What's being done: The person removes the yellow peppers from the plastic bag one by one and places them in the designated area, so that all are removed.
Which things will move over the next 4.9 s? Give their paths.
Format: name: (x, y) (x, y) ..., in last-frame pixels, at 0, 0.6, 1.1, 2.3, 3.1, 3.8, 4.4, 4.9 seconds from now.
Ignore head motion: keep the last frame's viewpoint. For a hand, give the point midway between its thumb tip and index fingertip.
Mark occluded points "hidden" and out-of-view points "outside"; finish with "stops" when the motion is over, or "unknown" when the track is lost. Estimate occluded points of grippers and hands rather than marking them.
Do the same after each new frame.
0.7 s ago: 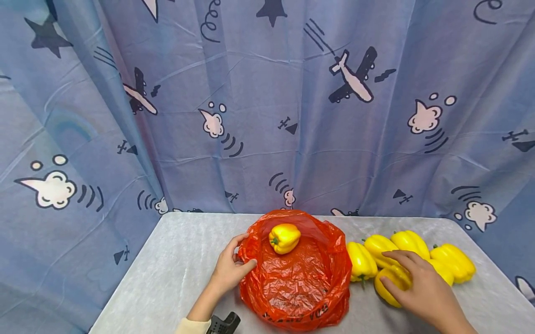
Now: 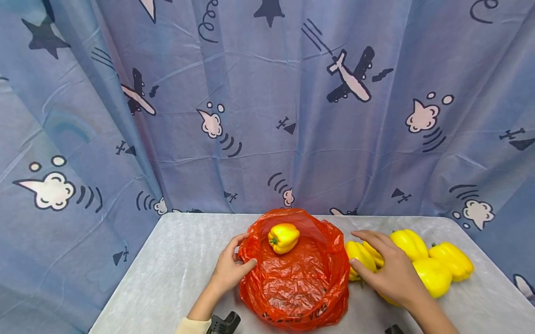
right hand: (358, 246) (330, 233) (308, 228) (286, 232) (287, 234) (288, 235) (288, 240) (287, 242)

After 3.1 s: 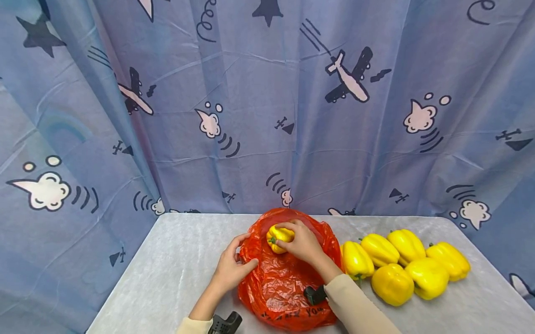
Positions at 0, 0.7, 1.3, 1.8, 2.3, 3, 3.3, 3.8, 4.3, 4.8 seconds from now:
yellow bell pepper: (281, 238) (281, 240) (281, 245) (281, 245) (288, 247) (313, 249) (326, 254) (351, 267) (369, 290) (367, 299)
right hand: (285, 234) (286, 235) (286, 240) (286, 242) (294, 244) (320, 248) (335, 252) (359, 266) (372, 285) (370, 297)

